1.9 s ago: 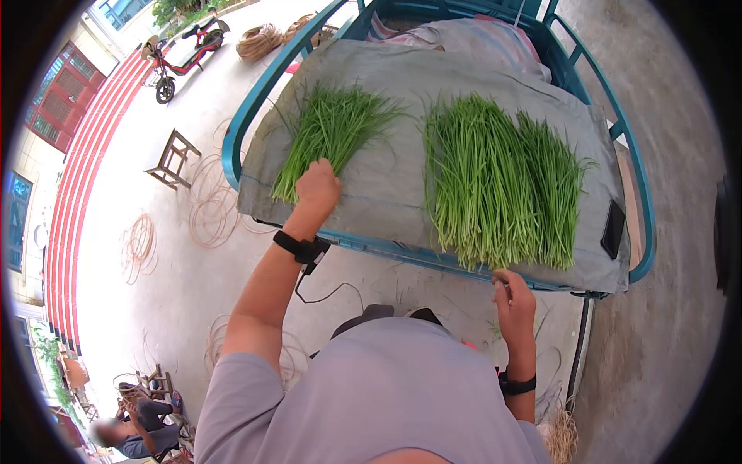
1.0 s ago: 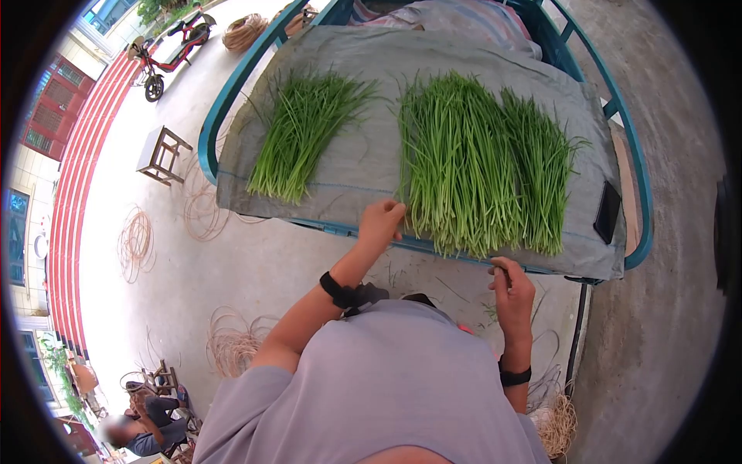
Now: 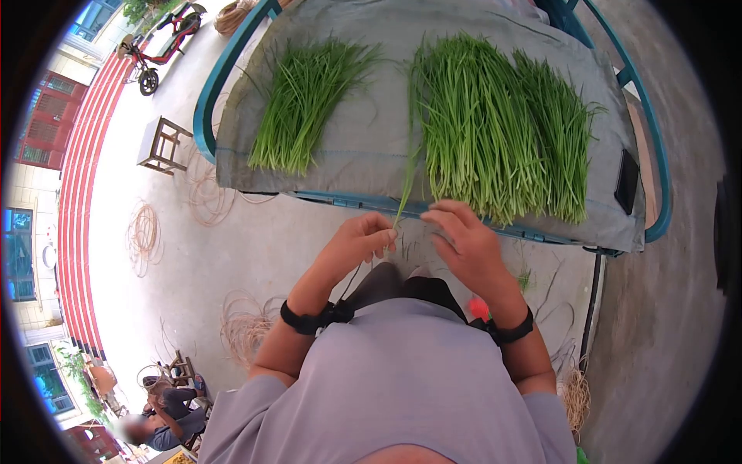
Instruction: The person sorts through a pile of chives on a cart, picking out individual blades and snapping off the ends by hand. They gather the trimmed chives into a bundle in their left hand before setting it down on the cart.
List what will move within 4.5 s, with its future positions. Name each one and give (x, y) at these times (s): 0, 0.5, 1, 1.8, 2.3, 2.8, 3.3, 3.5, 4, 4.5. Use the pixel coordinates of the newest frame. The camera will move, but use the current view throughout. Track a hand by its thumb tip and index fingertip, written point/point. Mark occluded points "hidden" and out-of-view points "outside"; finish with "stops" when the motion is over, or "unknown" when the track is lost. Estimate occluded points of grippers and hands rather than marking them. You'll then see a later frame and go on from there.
small bundle of green chives: (407, 186) (361, 241) (363, 233) (303, 210) (384, 183) (391, 176) (323, 207) (281, 226) (322, 214) (289, 217)
left hand: (393, 233)/(391, 241) (327, 236)/(329, 240) (346, 236)/(367, 218) (259, 169)/(272, 173) (418, 165)/(414, 164) (417, 157)/(414, 161) (335, 217)/(335, 218) (298, 209)/(312, 206) (305, 190)/(331, 202) (265, 163)/(279, 177)
right hand: (436, 238)/(431, 219) (377, 251)/(378, 246) (371, 244)/(372, 247) (508, 256)/(497, 267) (523, 253)/(508, 258) (509, 239)/(495, 246) (381, 191)/(370, 170) (350, 207)/(352, 200) (336, 226)/(344, 234) (455, 252)/(449, 265)

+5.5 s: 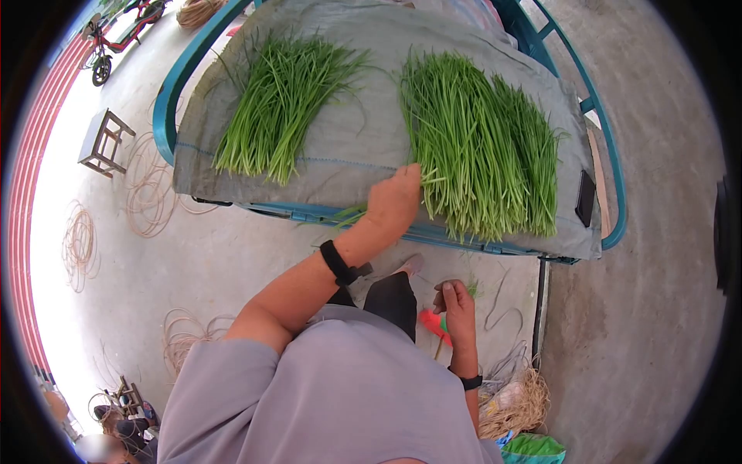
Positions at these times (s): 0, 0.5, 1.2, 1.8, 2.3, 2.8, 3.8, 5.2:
small bundle of green chives: (365, 211) (335, 224) (330, 239) (354, 241) (320, 217) (299, 217) (339, 235) (273, 199)
left hand: (411, 187)/(414, 172) (381, 215)/(380, 180) (355, 224)/(355, 212) (392, 251)/(410, 233) (316, 180)/(335, 188) (259, 155)/(283, 155) (312, 169)/(339, 168) (197, 152)/(210, 142)
right hand: (447, 284)/(437, 290) (423, 266)/(414, 269) (396, 194)/(392, 200) (416, 262)/(411, 265) (401, 255)/(398, 249) (467, 275)/(460, 277) (361, 232)/(353, 246) (403, 258)/(386, 265)

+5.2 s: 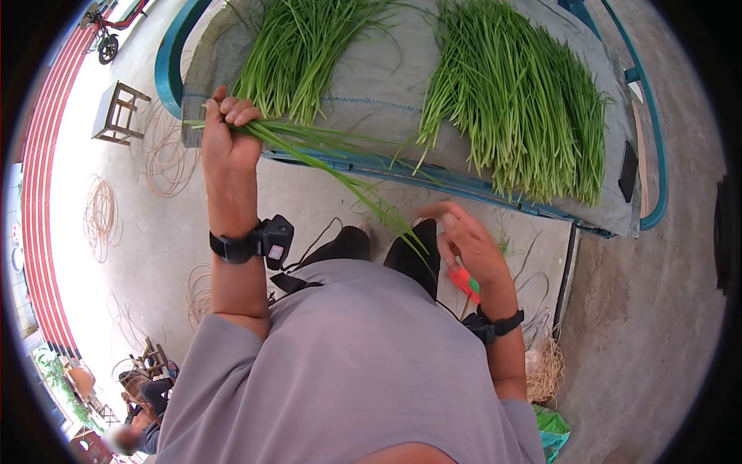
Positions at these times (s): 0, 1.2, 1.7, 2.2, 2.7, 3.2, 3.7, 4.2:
small bundle of green chives: (296, 145) (297, 156) (278, 161) (252, 174) (366, 197) (378, 190) (384, 210) (328, 169)
left hand: (205, 101)/(219, 88) (193, 100)/(211, 86) (165, 103)/(188, 86) (158, 105)/(195, 84) (420, 194)/(435, 176) (422, 182)/(435, 165) (428, 224)/(450, 211) (292, 100)/(303, 96)
right hand: (446, 214)/(424, 221) (440, 246)/(425, 251) (430, 264)/(413, 266) (436, 242)/(427, 232) (440, 195)/(427, 215) (439, 177)/(426, 192) (481, 208)/(472, 206) (447, 222)/(442, 223)

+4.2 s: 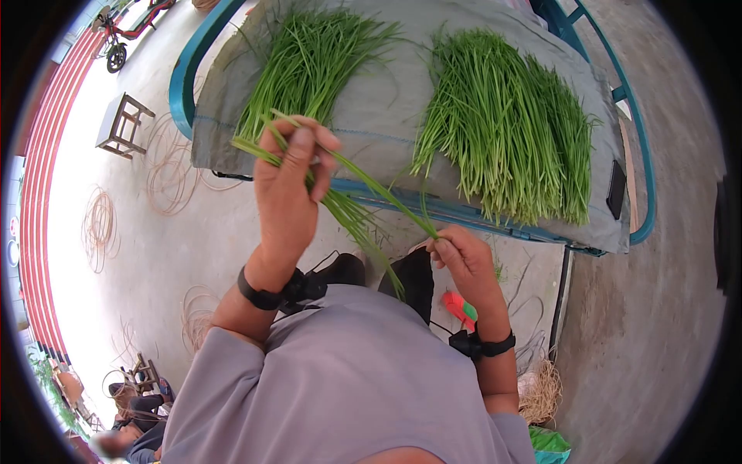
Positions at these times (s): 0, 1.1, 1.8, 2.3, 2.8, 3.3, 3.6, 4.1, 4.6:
small bundle of green chives: (330, 195) (333, 214) (381, 230) (359, 218) (292, 191) (289, 202) (330, 220) (374, 224) (385, 217)
left hand: (302, 132)/(311, 128) (344, 155)/(355, 157) (423, 239)/(437, 225) (372, 186)/(387, 187) (228, 135)/(242, 127) (253, 140)/(269, 139) (334, 169)/(345, 175) (410, 183)/(412, 190) (430, 183)/(423, 182)
right hand: (438, 244)/(434, 246) (435, 186)/(424, 191) (442, 243)/(437, 256) (427, 246)/(421, 250) (453, 251)/(444, 259) (431, 211)/(440, 201) (416, 171)/(434, 160) (455, 186)/(456, 182) (456, 198)/(458, 189)

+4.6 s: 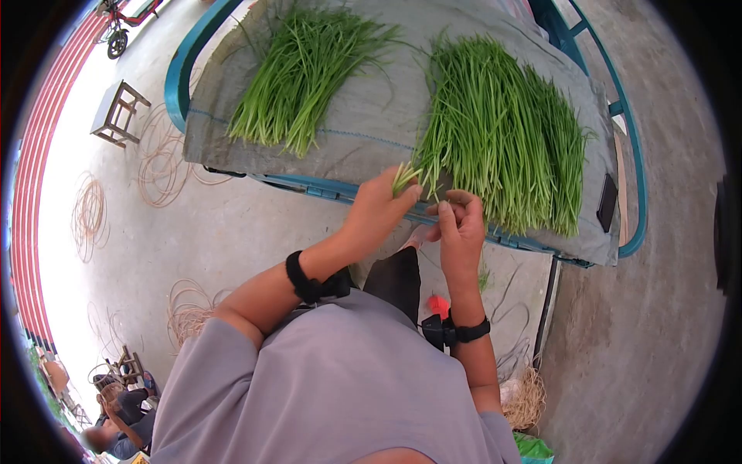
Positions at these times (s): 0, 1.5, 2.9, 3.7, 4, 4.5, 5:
small bundle of green chives: (373, 220) (329, 221) (293, 197) (304, 230) (349, 236) (344, 253) (270, 183)
left hand: (420, 189)/(413, 187) (320, 157)/(335, 174) (238, 138)/(265, 148) (290, 171)/(314, 197) (397, 235)/(410, 213) (379, 248)/(390, 229) (197, 135)/(214, 129)
right hand: (445, 205)/(448, 196) (396, 241)/(403, 245) (409, 249)/(410, 259) (417, 197)/(427, 196) (414, 234)/(422, 235) (381, 255)/(380, 235) (424, 260)/(420, 268)

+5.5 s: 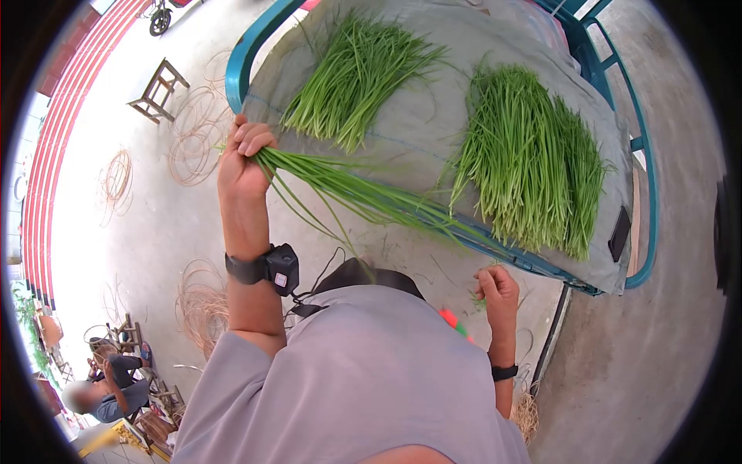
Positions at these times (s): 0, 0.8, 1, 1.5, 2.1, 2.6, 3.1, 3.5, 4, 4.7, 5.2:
small bundle of green chives: (319, 176) (280, 230) (299, 247) (390, 237) (390, 226) (366, 251) (340, 205) (315, 194) (307, 195) (377, 221) (391, 221)
left hand: (235, 119)/(235, 118) (199, 174)/(217, 166) (247, 177)/(270, 174) (433, 215)/(424, 218) (433, 203)/(425, 198) (386, 213)/(386, 207) (298, 154)/(328, 160) (234, 141)/(240, 148) (266, 123)/(284, 138) (418, 188)/(419, 207) (435, 193)/(434, 199)
right hand: (482, 273)/(477, 277) (461, 203)/(474, 194) (450, 195)/(467, 185) (466, 200)/(475, 190) (457, 217)/(465, 204) (422, 226)/(423, 216) (435, 241)/(437, 236) (462, 258)/(464, 258) (467, 221)/(473, 215) (462, 188)/(466, 200) (453, 205)/(444, 215)

